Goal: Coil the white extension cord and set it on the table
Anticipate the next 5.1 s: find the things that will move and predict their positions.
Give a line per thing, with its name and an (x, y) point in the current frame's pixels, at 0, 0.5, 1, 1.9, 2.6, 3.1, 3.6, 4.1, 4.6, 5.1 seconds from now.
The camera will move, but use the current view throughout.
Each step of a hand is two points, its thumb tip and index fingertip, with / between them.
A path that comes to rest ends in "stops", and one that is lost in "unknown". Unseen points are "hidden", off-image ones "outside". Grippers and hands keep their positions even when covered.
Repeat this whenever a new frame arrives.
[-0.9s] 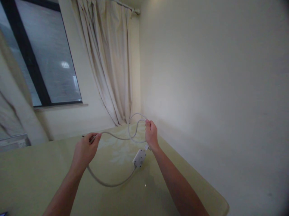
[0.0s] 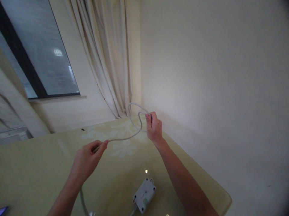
white extension cord: (130, 138) (126, 143) (128, 147) (134, 131) (136, 125) (124, 119) (125, 133) (117, 141) (114, 151) (121, 149)
left hand: (109, 142)/(105, 149) (113, 137)/(115, 131) (121, 155)/(115, 157) (114, 144)/(112, 148) (115, 129)/(108, 133) (101, 126)/(101, 130) (108, 132)/(109, 135) (102, 128)/(104, 127) (102, 130)/(99, 128) unknown
right hand: (147, 115)/(146, 119) (139, 117)/(139, 125) (136, 120)/(137, 125) (160, 107)/(159, 115) (153, 111)/(155, 117) (145, 113)/(146, 119) (143, 115)/(142, 124) (132, 123)/(133, 135) (121, 136)/(117, 150) (130, 132)/(128, 141)

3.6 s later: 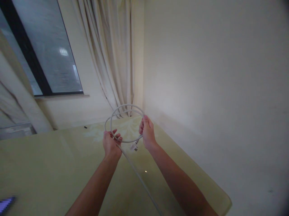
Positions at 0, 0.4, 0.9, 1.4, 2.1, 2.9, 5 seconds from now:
white extension cord: (126, 132) (118, 139) (115, 149) (121, 147) (127, 149) (110, 147) (151, 144)
left hand: (109, 130)/(110, 133) (104, 126)/(106, 126) (103, 128)/(101, 127) unknown
right hand: (145, 115)/(143, 123) (133, 122)/(134, 135) (123, 134)/(118, 148) (131, 131)/(129, 140) (115, 140)/(119, 135) (139, 118)/(140, 121) (159, 131)/(159, 134)

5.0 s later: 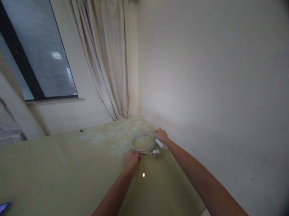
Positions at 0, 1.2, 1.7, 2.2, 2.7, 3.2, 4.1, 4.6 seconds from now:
white extension cord: (147, 143) (146, 143) (146, 143) (145, 145) (131, 147) (122, 152) (119, 166) (120, 162)
left hand: (141, 149)/(139, 151) (118, 175)/(112, 191) (117, 179)/(118, 184) (114, 174)/(119, 173) (124, 142)/(120, 140) (105, 137)/(105, 142) (120, 138)/(117, 143) (116, 129)/(112, 139)
right hand: (154, 131)/(155, 134) (139, 168)/(148, 174) (146, 150)/(142, 148) (148, 137)/(151, 137) (135, 126)/(134, 132) (130, 123)/(127, 128) (125, 128)/(128, 132) (121, 136)/(123, 131)

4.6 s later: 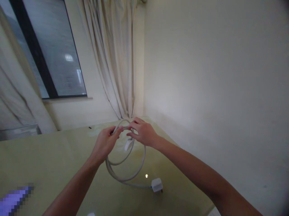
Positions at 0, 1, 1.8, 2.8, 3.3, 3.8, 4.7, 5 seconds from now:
white extension cord: (126, 157) (125, 152) (128, 153) (125, 151) (122, 153) (114, 159) (119, 157) (120, 155)
left hand: (123, 126)/(120, 135) (113, 128)/(112, 139) (115, 133)/(115, 137) (117, 136)/(115, 134) (107, 135)/(110, 132) (108, 141)/(108, 149) (107, 141)/(110, 143) (106, 136)/(106, 138)
right hand: (127, 133)/(130, 128) (125, 127)/(127, 128) (124, 126)/(130, 128) (129, 126)/(133, 126) (132, 129)/(128, 130) (136, 136)/(140, 138) (136, 122)/(133, 126) (128, 131)/(128, 134)

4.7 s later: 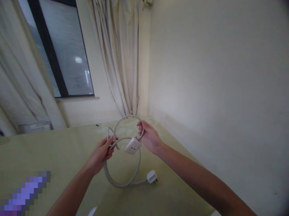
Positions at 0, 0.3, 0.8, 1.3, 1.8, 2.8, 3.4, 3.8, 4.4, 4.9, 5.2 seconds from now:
white extension cord: (126, 152) (127, 151) (126, 149) (120, 151) (121, 151) (129, 144) (129, 140) (122, 151) (104, 144) (90, 142) (86, 143)
left hand: (115, 137)/(117, 140) (114, 133)/(114, 135) (118, 138)/(118, 131) (111, 143)/(108, 137) (116, 145)/(114, 137) (109, 141)/(106, 137) (101, 141)/(97, 147) (96, 148)/(98, 153) (104, 156)/(95, 149) (87, 156)/(81, 154) (93, 152)/(93, 147)
right hand: (142, 121)/(140, 125) (135, 128)/(135, 132) (134, 135)/(134, 136) (130, 134)/(132, 137) (131, 136)/(131, 135) (155, 124)/(154, 125) (163, 121)/(161, 120) (147, 141)/(146, 137) (121, 138)/(120, 134) (137, 153)/(135, 144) (150, 148)/(147, 149)

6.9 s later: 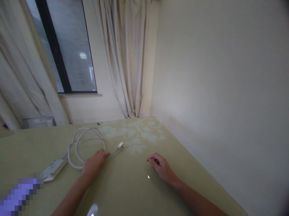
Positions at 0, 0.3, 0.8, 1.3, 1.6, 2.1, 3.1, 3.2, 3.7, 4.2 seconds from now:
white extension cord: (84, 150) (104, 153) (124, 153) (133, 149) (133, 146) (129, 144) (129, 145) (128, 145) (142, 156) (135, 146)
left hand: (106, 154)/(104, 157) (130, 156)/(128, 158) (139, 140)/(139, 136) (122, 157)/(122, 146) (126, 151)/(123, 153) (108, 141)/(107, 144) (100, 144)/(101, 137) (100, 145)/(101, 137) (136, 165)/(136, 161) (129, 139)/(128, 142)
right hand: (149, 158)/(148, 162) (154, 153)/(151, 149) (142, 141)/(140, 140) (152, 134)/(148, 132) (148, 134)/(147, 132) (162, 120)/(165, 125) (170, 52)/(173, 69) (172, 50)/(174, 67) (162, 60)/(166, 76) (154, 104)/(165, 108)

